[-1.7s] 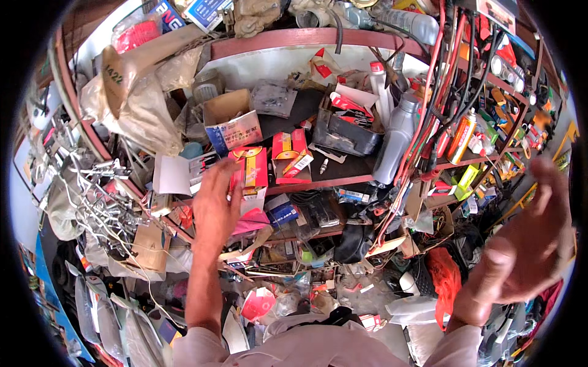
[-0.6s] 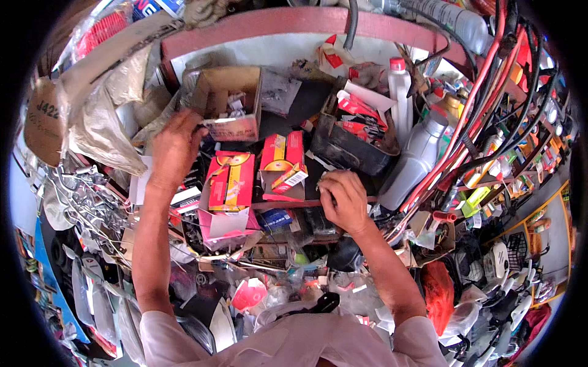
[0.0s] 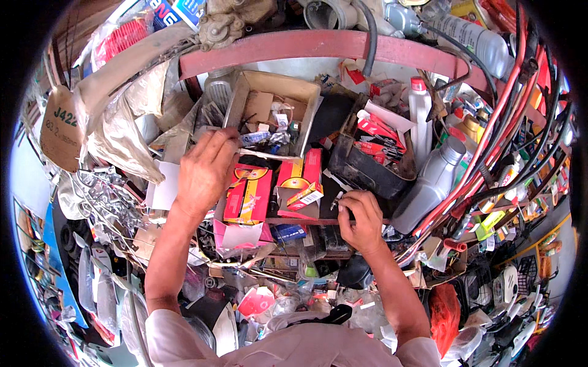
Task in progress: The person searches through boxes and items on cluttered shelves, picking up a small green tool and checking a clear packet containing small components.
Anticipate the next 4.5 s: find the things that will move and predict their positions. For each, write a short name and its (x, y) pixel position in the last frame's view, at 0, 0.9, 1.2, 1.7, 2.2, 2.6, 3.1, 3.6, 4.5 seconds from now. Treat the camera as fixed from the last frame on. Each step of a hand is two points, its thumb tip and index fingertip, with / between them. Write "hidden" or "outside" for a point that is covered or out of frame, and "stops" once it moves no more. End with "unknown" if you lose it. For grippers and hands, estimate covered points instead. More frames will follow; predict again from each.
open cardboard box: (273, 115) (281, 152) (301, 200) (384, 266) (402, 282) (401, 280) (390, 276) (388, 277) (385, 280)
white glue tube with blue cap: (281, 121) (281, 121) (281, 121) (281, 121) (323, 177) (350, 215) (374, 251) (373, 238) (371, 211)
blue-and-white printed glue tube: (256, 138) (256, 138) (256, 138) (256, 138) (256, 138) (256, 138) (256, 138) (307, 179) (388, 247)
left hand: (233, 157)/(236, 145) (235, 198)/(240, 183) (248, 241)/(250, 228) (319, 296)/(328, 287) (391, 291)/(410, 278) (389, 283)/(405, 277) (386, 265)/(398, 259) (362, 286)/(374, 280) (410, 255)/(410, 251)
right hand: (344, 208)/(344, 202) (339, 212)/(351, 197) (365, 250)/(370, 185) (410, 302)/(412, 242) (420, 321)/(433, 263) (419, 315)/(433, 266) (407, 306)/(422, 263) (403, 312)/(424, 266) (409, 307)/(416, 266)

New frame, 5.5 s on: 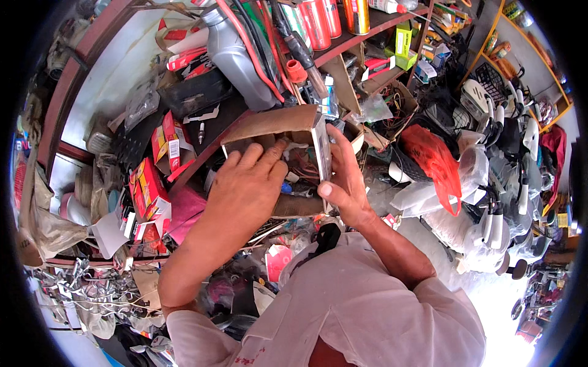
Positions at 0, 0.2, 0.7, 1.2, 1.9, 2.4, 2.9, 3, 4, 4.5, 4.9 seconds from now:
open cardboard box: (280, 161) (279, 163) (280, 165) (288, 170) (285, 173) (284, 166) (281, 171) (284, 169) (294, 174) (300, 171) (300, 169)
green lighter: hidden hidden hidden hidden hidden hidden hidden (284, 172) (270, 147) (251, 132) (248, 133)
blue-and-white printed glue tube: (286, 188) (288, 191) (289, 197) (301, 218) (289, 195) stops
left hand: (274, 182)/(274, 170) (274, 186)/(271, 173) (275, 196)/(271, 184) (286, 213)/(288, 201) (286, 203)/(280, 190) (291, 182)/(300, 160) (298, 177)/(297, 164) (289, 170)/(291, 156) (252, 138)/(258, 127) (253, 135)/(261, 117) (256, 138)/(264, 120)
right hand: (319, 186)/(329, 126) (320, 188)/(329, 130) (328, 185)/(328, 133) (345, 183)/(324, 138) (339, 185)/(321, 140) (338, 179)/(321, 134) (321, 183)/(319, 139) (326, 176)/(321, 138) (333, 174)/(326, 146) (341, 172)/(330, 145) (340, 170)/(329, 143)

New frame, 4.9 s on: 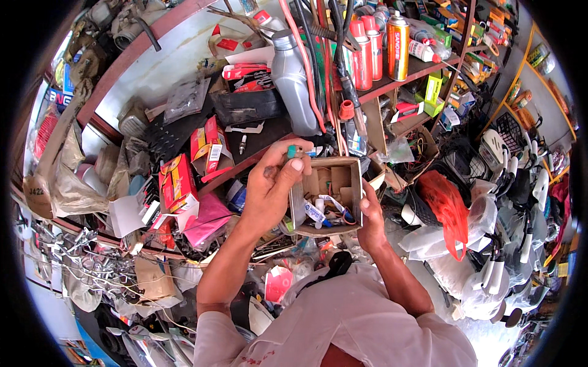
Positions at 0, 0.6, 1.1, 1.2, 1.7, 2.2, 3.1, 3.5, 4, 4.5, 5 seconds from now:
open cardboard box: (326, 195) (325, 197) (325, 198) (324, 201) (333, 195) (283, 204) (163, 136) (169, 100) (224, 52) (245, 55) (243, 59)
green lighter: (293, 154) (273, 172) (266, 173) (266, 178) (259, 225) (209, 215) (143, 196) (148, 127) (198, 70) (220, 96) (275, 166)
left hand: (300, 160)/(308, 146) (263, 159)/(281, 179) (255, 160)/(274, 182) (247, 163)/(278, 179) (278, 236)/(275, 222) (252, 267)/(232, 233) (151, 187)/(141, 184) (151, 125)/(146, 121) (202, 71)/(195, 63) (208, 104)/(209, 71) (264, 194)/(259, 160)
right hand: (364, 201)/(355, 177) (362, 202)/(353, 178) (362, 203)/(351, 178) (362, 206)/(349, 181) (369, 202)/(351, 179) (314, 202)/(304, 173) (272, 199)/(269, 166) (293, 201)/(291, 170) (301, 201)/(300, 172) (291, 200)/(290, 169) (271, 178)/(260, 164)

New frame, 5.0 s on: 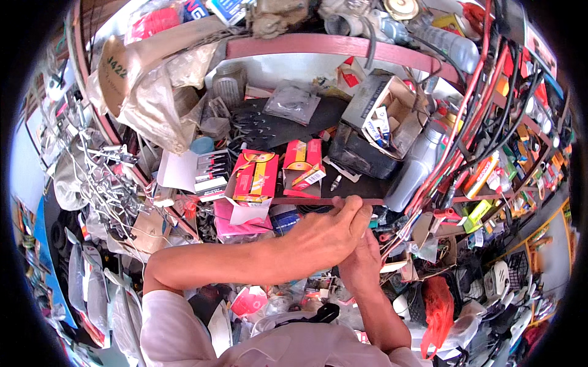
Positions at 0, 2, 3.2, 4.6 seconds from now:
green lighter: (370, 223) (343, 187) (336, 192) (341, 194)
black plastic sheets: (280, 124) (291, 100) (297, 104) (281, 92)
left hand: (346, 239)/(360, 210) (268, 91)/(274, 82) (283, 131)/(286, 112) (262, 111)/(270, 97)
right hand: (359, 229)/(346, 209) (332, 189)/(339, 173) (323, 199)/(334, 187) (336, 195)/(341, 189)

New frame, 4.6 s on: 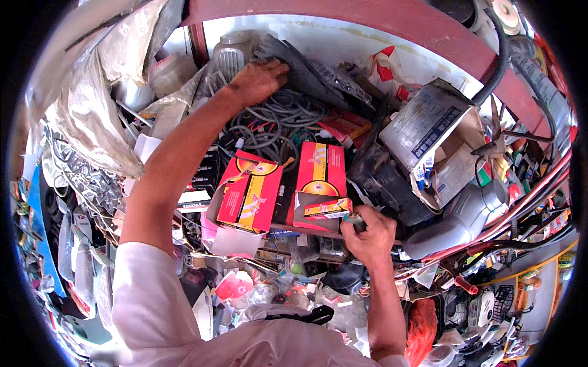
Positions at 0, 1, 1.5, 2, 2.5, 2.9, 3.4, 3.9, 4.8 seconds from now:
black plastic sheets: (301, 75) (294, 91) (305, 79) (285, 107) stops
black parts box with white flap: (198, 188) (198, 188) (198, 188) (198, 188) (198, 188) (198, 188) (198, 188) (197, 173) (177, 159)
left hand: (274, 95)/(286, 78) (276, 132)/(277, 109) (284, 96)/(291, 84) (259, 204)/(268, 191) outside outside (200, 320)/(200, 317) (196, 209)/(201, 171) (173, 193)/(153, 151)

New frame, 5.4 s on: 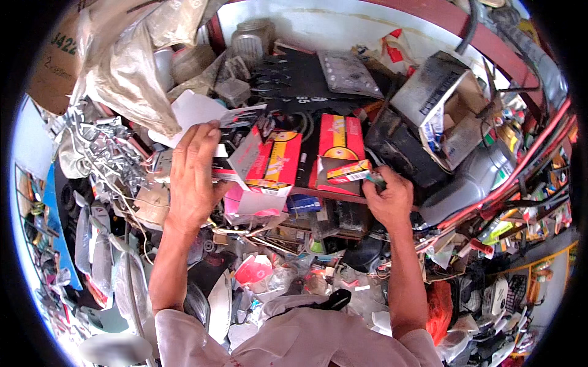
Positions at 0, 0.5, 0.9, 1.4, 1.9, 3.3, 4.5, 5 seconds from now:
black parts box with white flap: (234, 142) (348, 126) (348, 120) (349, 131) stops
left hand: (225, 177)/(217, 126) (341, 148)/(361, 115) (355, 176)/(374, 145) (227, 162)/(224, 147) (223, 118)/(215, 97) (217, 109)/(232, 71) (223, 89)/(231, 77) (234, 79)/(244, 64)
right hand: (369, 180)/(377, 178) (370, 182)/(376, 178) (371, 184)/(381, 166) (368, 184)/(378, 166) (382, 180)/(384, 168) (383, 172)/(385, 169) (385, 175)/(388, 174) (382, 182)/(388, 177)

